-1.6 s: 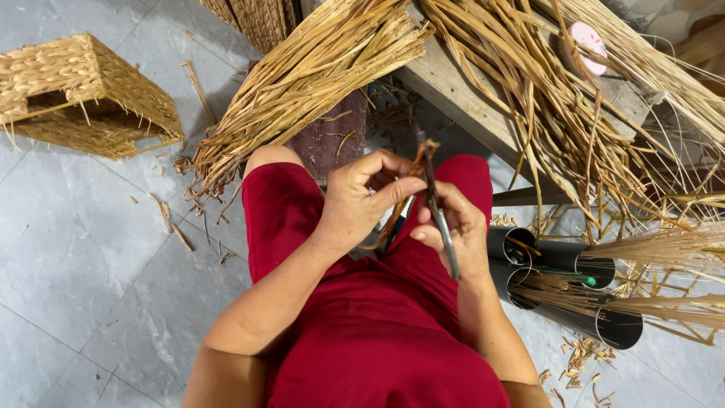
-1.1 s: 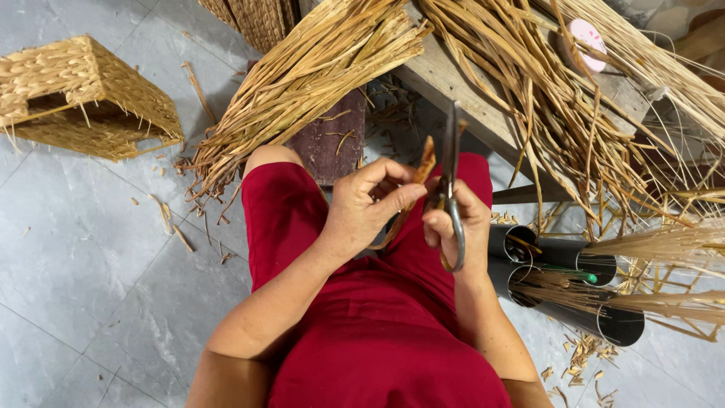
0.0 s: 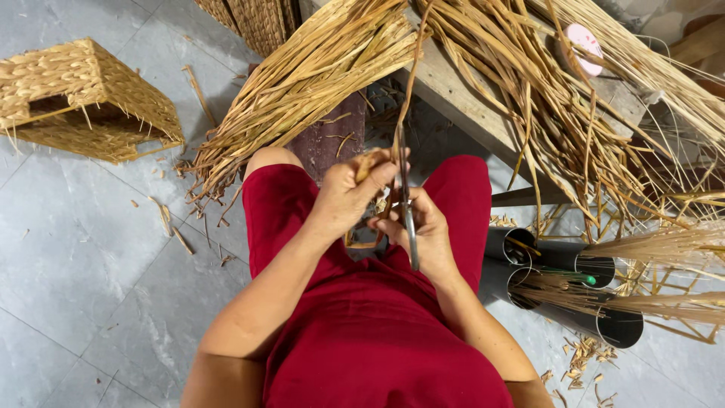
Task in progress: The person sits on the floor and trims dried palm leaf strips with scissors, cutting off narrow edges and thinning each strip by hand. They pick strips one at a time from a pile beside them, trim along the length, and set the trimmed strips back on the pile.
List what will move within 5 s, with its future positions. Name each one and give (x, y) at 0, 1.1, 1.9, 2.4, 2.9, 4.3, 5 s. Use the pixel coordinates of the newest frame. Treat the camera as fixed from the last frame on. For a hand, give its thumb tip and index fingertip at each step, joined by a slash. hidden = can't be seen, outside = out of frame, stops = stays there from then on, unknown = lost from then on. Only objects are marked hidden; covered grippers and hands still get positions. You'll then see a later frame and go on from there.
metal scissors: (406, 202) (427, 197) (525, 74) (569, 19) (582, 49) (472, 154) (506, 96)
dried palm leaf strip: (391, 159) (335, 199) hidden hidden hidden hidden hidden
left hand: (388, 171)/(397, 158) (339, 163)/(370, 165) (324, 172)/(331, 163) (326, 176)/(336, 167) (337, 145)/(339, 137) (353, 80)/(347, 74) (391, 123)/(398, 127)
right hand: (382, 220)/(394, 199) (382, 228)/(407, 190) unknown

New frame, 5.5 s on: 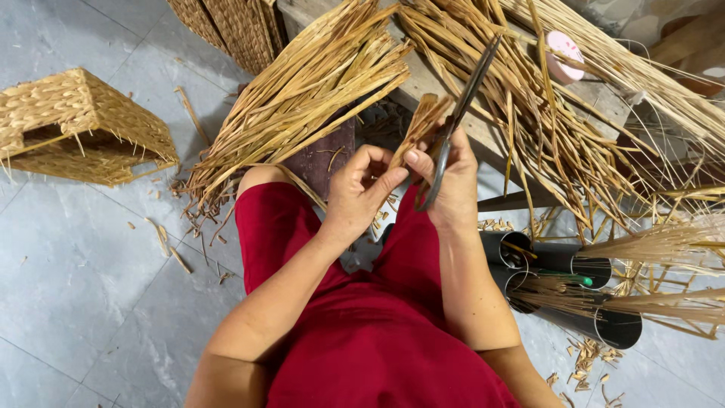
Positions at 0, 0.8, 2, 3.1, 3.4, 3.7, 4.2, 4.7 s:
metal scissors: (453, 127) (450, 145) (482, 148) (419, 192) (444, 201) (492, 170) (508, 161) (471, 182)
dried palm leaf strip: (397, 161) (375, 161) (373, 162) (366, 163) (379, 163) (407, 180) (424, 202) (401, 190)
left hand: (401, 172)/(396, 167) (403, 163)/(409, 153) (407, 175)/(411, 170) (396, 168)/(398, 170) (401, 174)/(403, 174) (415, 191)/(414, 188) (392, 170)/(388, 168) (402, 181)/(399, 174)
right hand: (409, 151)/(433, 122) (409, 181)/(420, 151) (432, 174)/(455, 127) (386, 217)/(405, 184) (411, 203)/(426, 178) (431, 180)/(464, 155) (439, 181)/(469, 161) (429, 199)/(453, 154)

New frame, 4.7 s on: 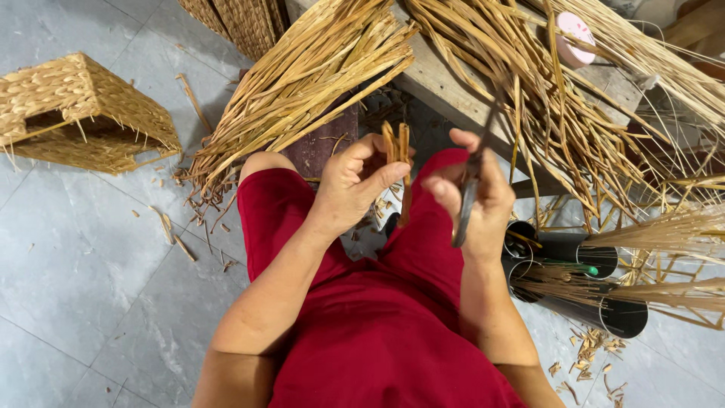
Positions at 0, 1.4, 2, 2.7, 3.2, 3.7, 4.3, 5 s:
metal scissors: (476, 168) (447, 174) (560, 191) (507, 175) (470, 181) (477, 172) (431, 197) (446, 191)
dried palm leaf strip: (404, 176) (410, 172) (480, 198) (299, 174) (342, 173) (358, 186) (373, 163) (376, 166)
left hand: (406, 166)/(402, 159) (420, 182)/(415, 172) (377, 155)/(410, 150) (307, 115)/(327, 111) (354, 175)/(370, 170) (365, 193)/(377, 189) (380, 175)/(377, 166) (377, 176)/(384, 160)
right hand: (432, 185)/(458, 139) (405, 203)/(428, 172) (496, 198)/(513, 174) (477, 192)/(495, 171) (450, 214)/(459, 167) (459, 203)/(463, 166) (414, 239)/(440, 187) (426, 218)/(438, 185)

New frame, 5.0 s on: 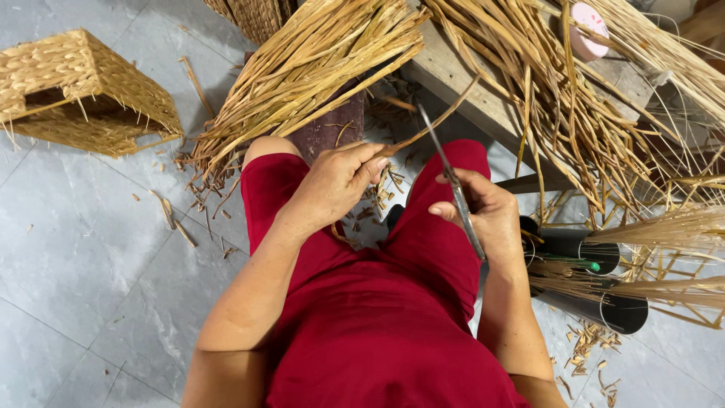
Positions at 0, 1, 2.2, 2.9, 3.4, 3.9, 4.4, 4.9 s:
metal scissors: (452, 181) (540, 177) hidden (591, 176) (618, 224) (514, 189) (394, 140) (370, 156)
dried palm leaf strip: (383, 153) (505, 188) hidden hidden hidden hidden hidden hidden
dried palm leaf strip: hidden hidden hidden hidden (365, 91) (383, 124) (366, 160) (365, 190)
left hand: (384, 163)/(391, 148) (417, 197)/(425, 193) (352, 172)/(355, 161) (333, 117)/(326, 96) (331, 110)/(325, 99) (360, 156)/(365, 144) (360, 169)/(361, 168) (362, 200)/(357, 193)
right hand: (432, 209)/(444, 175) (493, 184)/(510, 167) unknown

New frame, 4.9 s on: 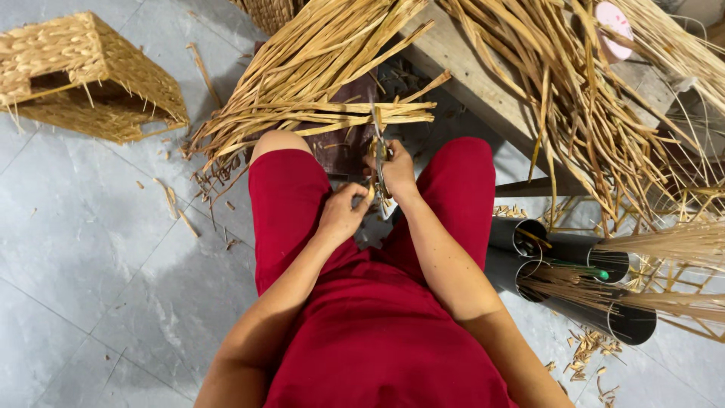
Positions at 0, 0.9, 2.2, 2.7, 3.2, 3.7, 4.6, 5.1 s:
metal scissors: (378, 153) (450, 188) (435, 217) (460, 201) (544, 241) (487, 214) (454, 185) (681, 178)
dried palm leaf strip: (372, 187) (415, 204) (414, 225) (430, 218) (460, 258) (346, 244) (402, 248) (536, 134)
left hand: (368, 197)/(364, 190) (413, 158)/(416, 148) (415, 200)/(410, 198) (417, 210)/(415, 200) (403, 194)/(425, 200) (358, 176)/(378, 171) (398, 225)/(390, 220) (365, 162)/(366, 154)
right hand: (364, 155)/(373, 145) (419, 216)/(420, 201) (405, 243)/(433, 206) (420, 234)/(439, 206) (498, 281)/(499, 254) (465, 249)/(475, 201) (413, 218)/(433, 183) (706, 135)/(694, 132)

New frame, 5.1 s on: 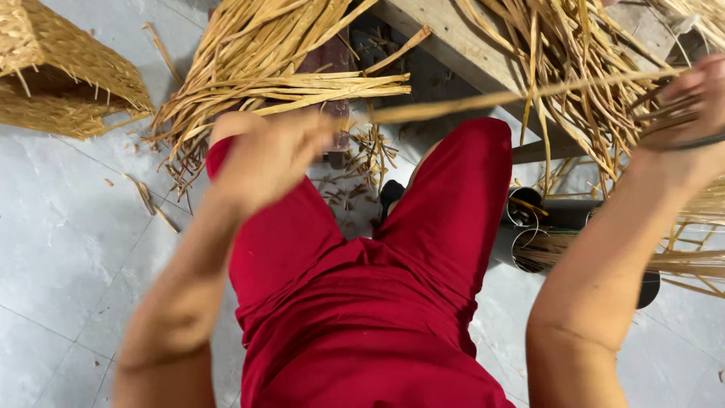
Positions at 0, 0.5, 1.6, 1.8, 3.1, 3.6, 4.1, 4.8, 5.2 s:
metal scissors: (685, 127) hidden (530, 57) (537, 57) (556, 166) (577, 186) (582, 182) (554, 151) (485, 182)
short palm leaf offcut: hidden hidden (386, 172) (411, 114) hidden hidden hidden hidden hidden
thin palm leaf offcuts: hidden hidden hidden hidden hidden hidden hidden (377, 149) (399, 122)
right hand: (714, 76)/(700, 74) (724, 63)/(705, 62) (502, 61)/(506, 52) (506, 66)/(515, 52) (539, 160)/(558, 140) (551, 196)/(572, 175) (568, 206)/(569, 182) (533, 177)/(534, 155) (480, 172)/(463, 150)

